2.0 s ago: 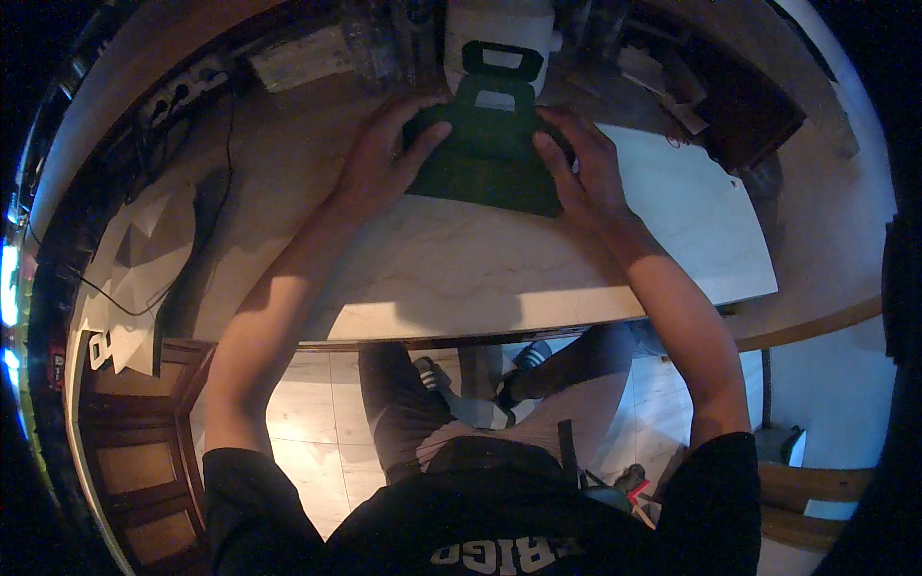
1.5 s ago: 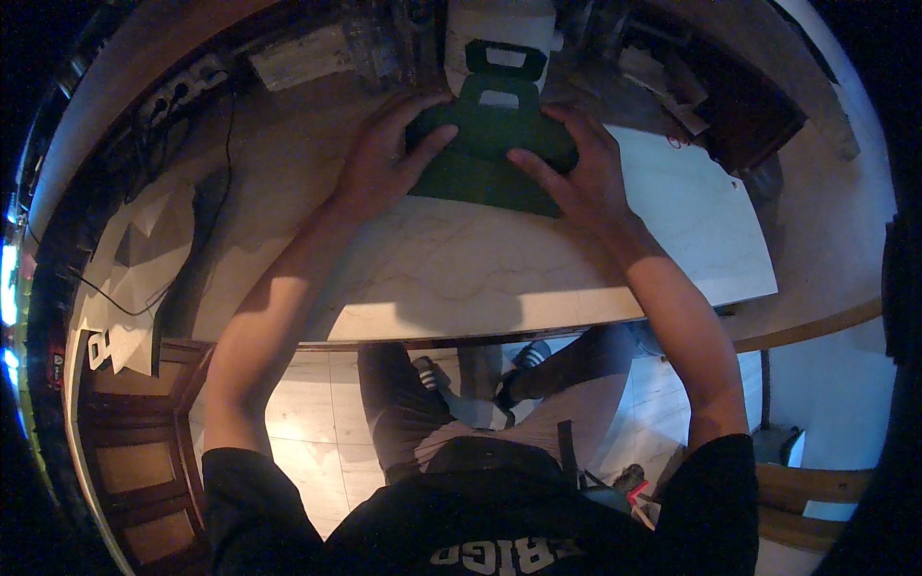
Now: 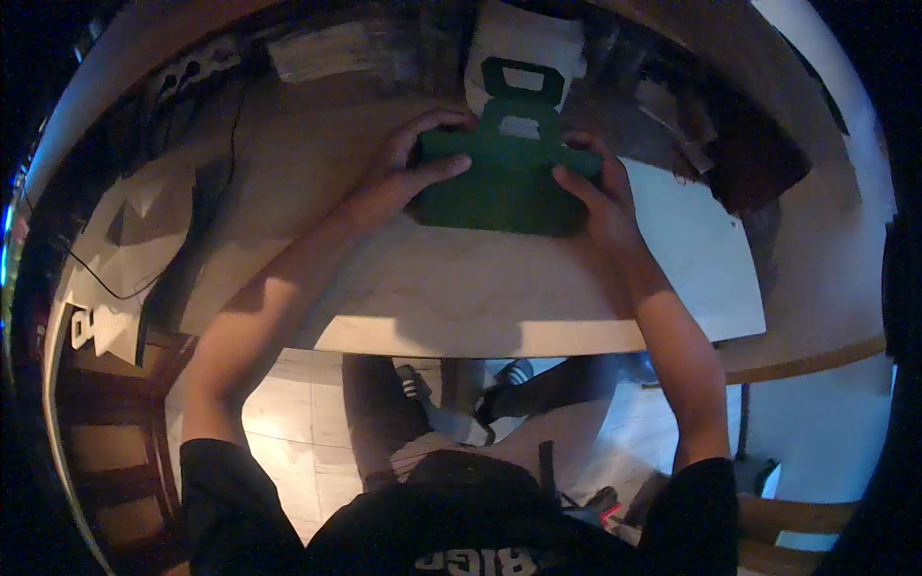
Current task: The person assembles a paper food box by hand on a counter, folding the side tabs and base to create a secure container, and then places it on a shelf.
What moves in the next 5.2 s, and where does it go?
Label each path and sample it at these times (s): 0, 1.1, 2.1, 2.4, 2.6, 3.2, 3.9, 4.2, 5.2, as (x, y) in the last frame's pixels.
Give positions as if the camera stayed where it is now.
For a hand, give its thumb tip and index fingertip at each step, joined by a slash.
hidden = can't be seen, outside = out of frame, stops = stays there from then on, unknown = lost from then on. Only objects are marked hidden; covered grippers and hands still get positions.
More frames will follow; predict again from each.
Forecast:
green paper box with handles: (504, 180) (493, 184) (485, 257) (526, 290) (517, 280) (549, 304) hidden hidden outside
left hand: (469, 160)/(472, 126) (450, 138)/(457, 145) (488, 194)/(501, 148) (504, 220)/(519, 170) (522, 257)/(542, 211) (540, 263)/(542, 160) (483, 165)/(486, 126) (494, 161)/(491, 126) (498, 192)/(498, 153)
right hand: (551, 171)/(557, 132) (547, 170)/(547, 150) (531, 195)/(555, 123) (619, 372)/(612, 274) (490, 387)/(539, 310) (562, 353)/(613, 305) unknown

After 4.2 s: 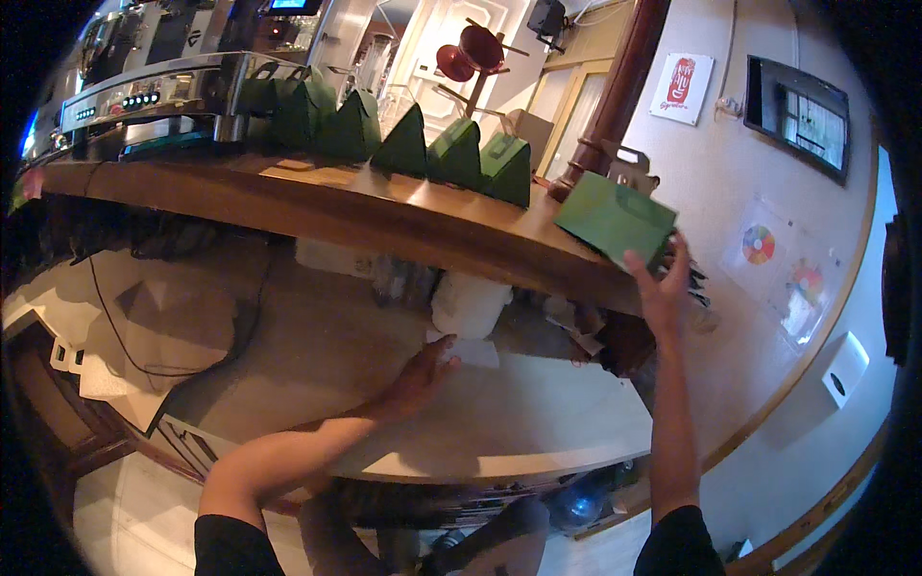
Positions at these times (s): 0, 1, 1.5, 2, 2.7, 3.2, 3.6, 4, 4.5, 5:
green paper box with handles: (617, 219) (556, 190) stops
flat green and brown paper box blank: (156, 320) (156, 320) (156, 320) (156, 320) (148, 332) (143, 373) (439, 403) (472, 421) (449, 424) (445, 410)
left hand: (455, 361)/(449, 337) (457, 380)/(454, 356) (379, 371)/(383, 329) (101, 412)/(99, 387) (85, 398)/(87, 396) unknown
right hand: (632, 253)/(674, 230) (565, 223)/(574, 217) (572, 213)/(578, 194) (555, 206)/(557, 181) (557, 217)/(556, 200) (544, 214)/(543, 197) (551, 216)/(567, 181) (575, 199)/(587, 175) (520, 487)/(516, 451) (497, 455)/(499, 443)

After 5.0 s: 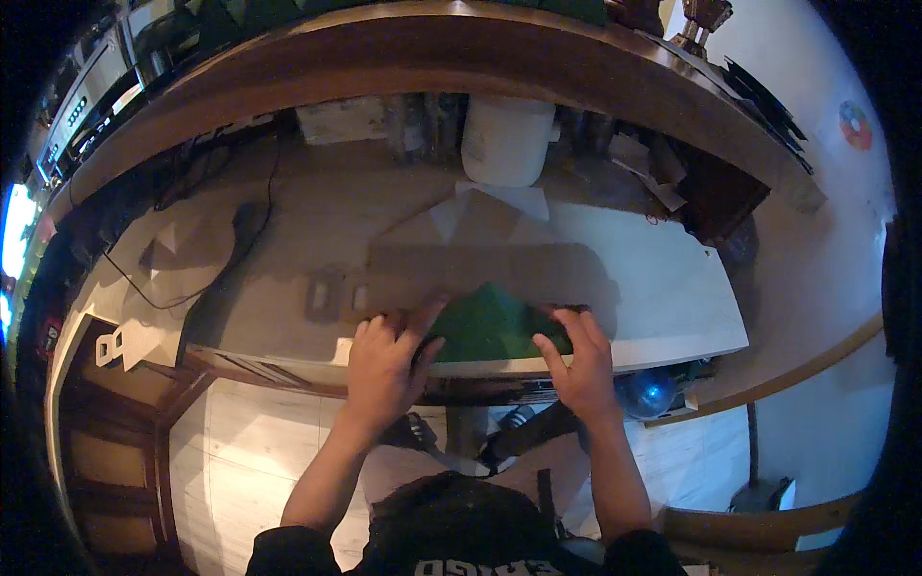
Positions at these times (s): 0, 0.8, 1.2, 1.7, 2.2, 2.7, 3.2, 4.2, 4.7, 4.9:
left hand: (430, 351)/(440, 317) (418, 359)/(446, 324) (414, 357)/(443, 324) (493, 387)/(486, 344) (512, 341)/(493, 304) (572, 387)/(547, 335) (465, 401)/(436, 348) (452, 398)/(425, 350) (445, 398)/(419, 351) (465, 404)/(434, 356)
right hand: (542, 341)/(548, 324) (548, 386)/(566, 347) (511, 391)/(532, 350) (559, 387)/(578, 355) (570, 387)/(583, 353) (578, 387)/(587, 351) (582, 382)/(590, 353) (456, 378)/(474, 331) (483, 390)/(499, 345) (551, 391)/(561, 356)

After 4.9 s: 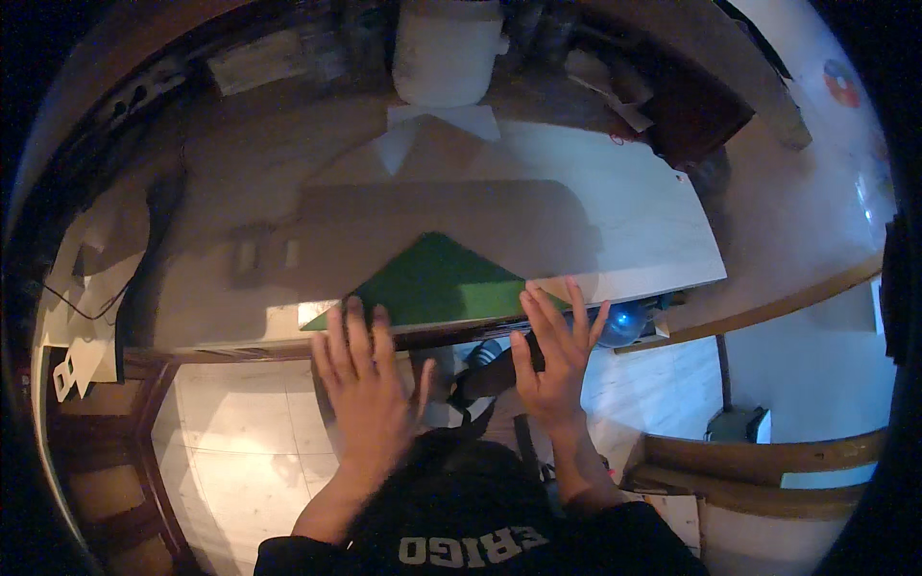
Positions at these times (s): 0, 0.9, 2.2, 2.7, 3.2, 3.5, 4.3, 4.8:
flat green and brown paper box blank: (435, 226) (434, 226) (431, 227) (432, 225) (437, 227) (437, 225) (417, 223) (418, 252)
left hand: (420, 360)/(376, 310) (510, 357)/(501, 299) (503, 365)/(498, 299) (507, 362)/(500, 297) (508, 362)/(500, 298) (497, 355)/(501, 298) (391, 360)/(341, 313) (354, 439)/(290, 387)
right hand: (516, 335)/(523, 294) (557, 337)/(562, 305) (565, 335)/(596, 293) (582, 324)/(659, 271) (588, 310)/(637, 256) (509, 351)/(508, 290) (509, 334)/(517, 285) (538, 374)/(600, 309)

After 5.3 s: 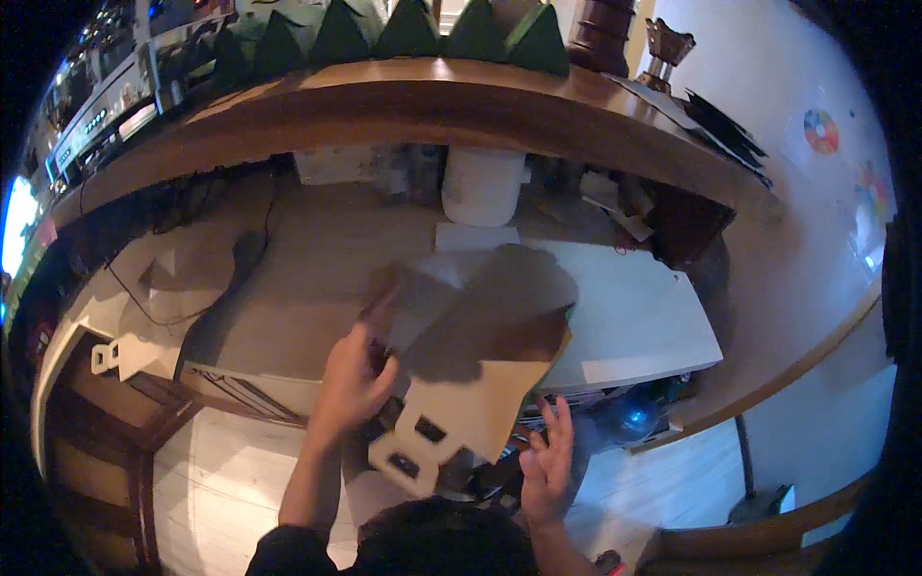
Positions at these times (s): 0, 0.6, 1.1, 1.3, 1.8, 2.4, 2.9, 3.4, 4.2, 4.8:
flat green and brown paper box blank: (475, 346) (465, 337) (451, 336) (459, 336) (465, 326) (476, 325) stops
left hand: (382, 358)/(376, 303) (469, 492)/(492, 448) (374, 413)/(391, 381) (411, 416)/(425, 387) (429, 376)/(452, 348) (430, 373)/(443, 341) (418, 377)/(433, 337) (416, 375)/(434, 334) stops
right hand: (519, 455)/(556, 396) (567, 453)/(594, 401) (498, 430)/(499, 404) (523, 411)/(529, 387) (450, 410)/(458, 377) (525, 414)/(545, 376) (513, 422)/(529, 383) (531, 415)/(549, 382) (498, 418)/(516, 382) (517, 408)/(523, 378)

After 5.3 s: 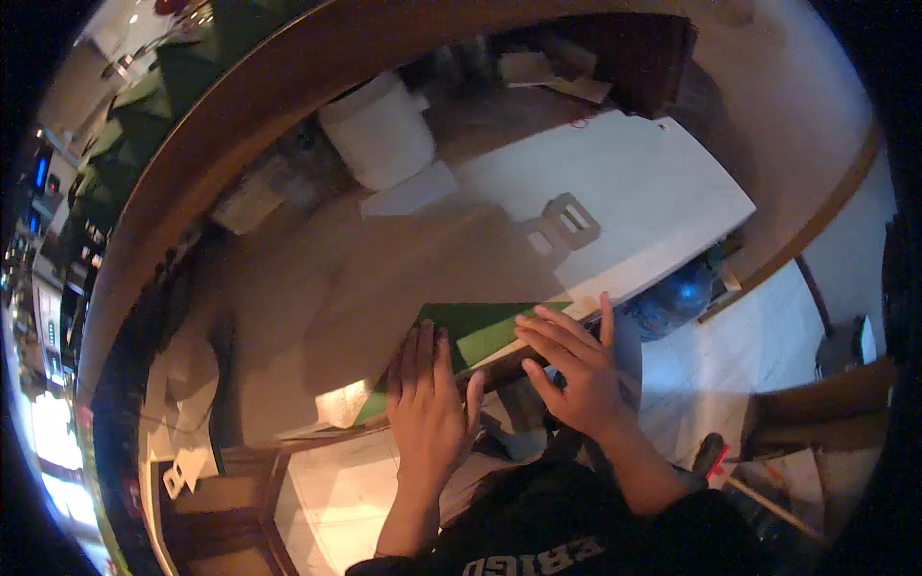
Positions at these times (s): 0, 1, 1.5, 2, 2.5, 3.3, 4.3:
left hand: (477, 377)/(437, 336) (441, 414)/(384, 385) (522, 388)/(479, 343) (508, 401)/(478, 352) (506, 397)/(476, 350) (509, 395)/(473, 348) (436, 423)/(396, 388)
right hand: (528, 365)/(521, 334) (531, 363)/(522, 320) (525, 370)/(519, 320) (439, 360)/(453, 300) (438, 348)/(446, 291) (559, 355)/(571, 302) (575, 346)/(593, 287)

